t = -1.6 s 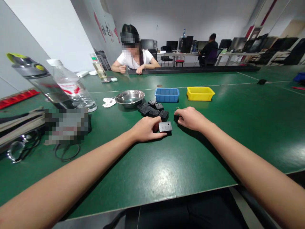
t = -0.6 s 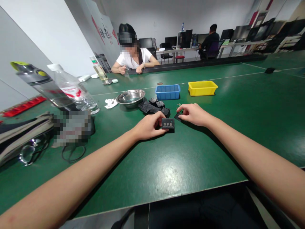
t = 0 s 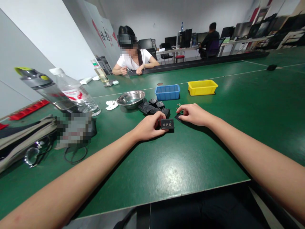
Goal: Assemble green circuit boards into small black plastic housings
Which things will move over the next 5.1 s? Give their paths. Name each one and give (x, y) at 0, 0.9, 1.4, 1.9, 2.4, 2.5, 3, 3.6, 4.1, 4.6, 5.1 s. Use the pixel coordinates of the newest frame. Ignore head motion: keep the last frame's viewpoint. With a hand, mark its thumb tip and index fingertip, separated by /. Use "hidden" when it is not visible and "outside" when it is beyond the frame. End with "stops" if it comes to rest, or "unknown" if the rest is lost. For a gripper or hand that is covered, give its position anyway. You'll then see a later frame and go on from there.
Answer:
flat black plastic lid: (178, 116) (178, 116) (178, 116) (178, 116) (179, 110) (179, 111) (190, 101) (187, 107) hidden hidden hidden
right hand: (179, 117)/(176, 115) (179, 117)/(176, 116) (179, 117)/(176, 115) (179, 117)/(176, 115) (183, 112)/(177, 110) (184, 113)/(178, 112) (193, 103)/(190, 102) (192, 107)/(187, 107) (184, 114)/(180, 112) (179, 115)/(179, 113) (181, 111)/(181, 110)

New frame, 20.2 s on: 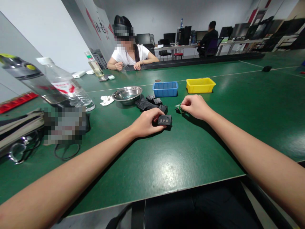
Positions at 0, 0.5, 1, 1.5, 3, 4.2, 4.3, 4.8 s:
right hand: (183, 107)/(182, 109) (180, 108)/(180, 109) (177, 109)/(174, 100) (177, 111)/(177, 108) (175, 112)/(177, 107) (178, 111)/(174, 105) (178, 110)/(174, 106) (176, 110)/(176, 109)

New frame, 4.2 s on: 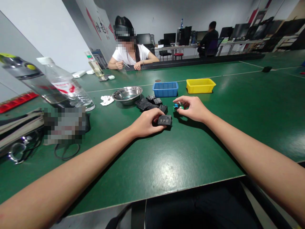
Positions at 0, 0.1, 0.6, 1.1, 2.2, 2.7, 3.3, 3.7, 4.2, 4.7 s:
flat black plastic lid: hidden hidden hidden hidden hidden hidden (186, 105) (187, 105) (188, 103) (184, 96)
right hand: (178, 111)/(174, 105) (178, 111)/(174, 106) (176, 110)/(176, 109) (177, 109)/(177, 108) (176, 111)/(176, 109) (177, 112)/(175, 109) (189, 107)/(185, 102) (188, 108)/(184, 103) (188, 107)/(185, 102) (184, 98)/(184, 98)

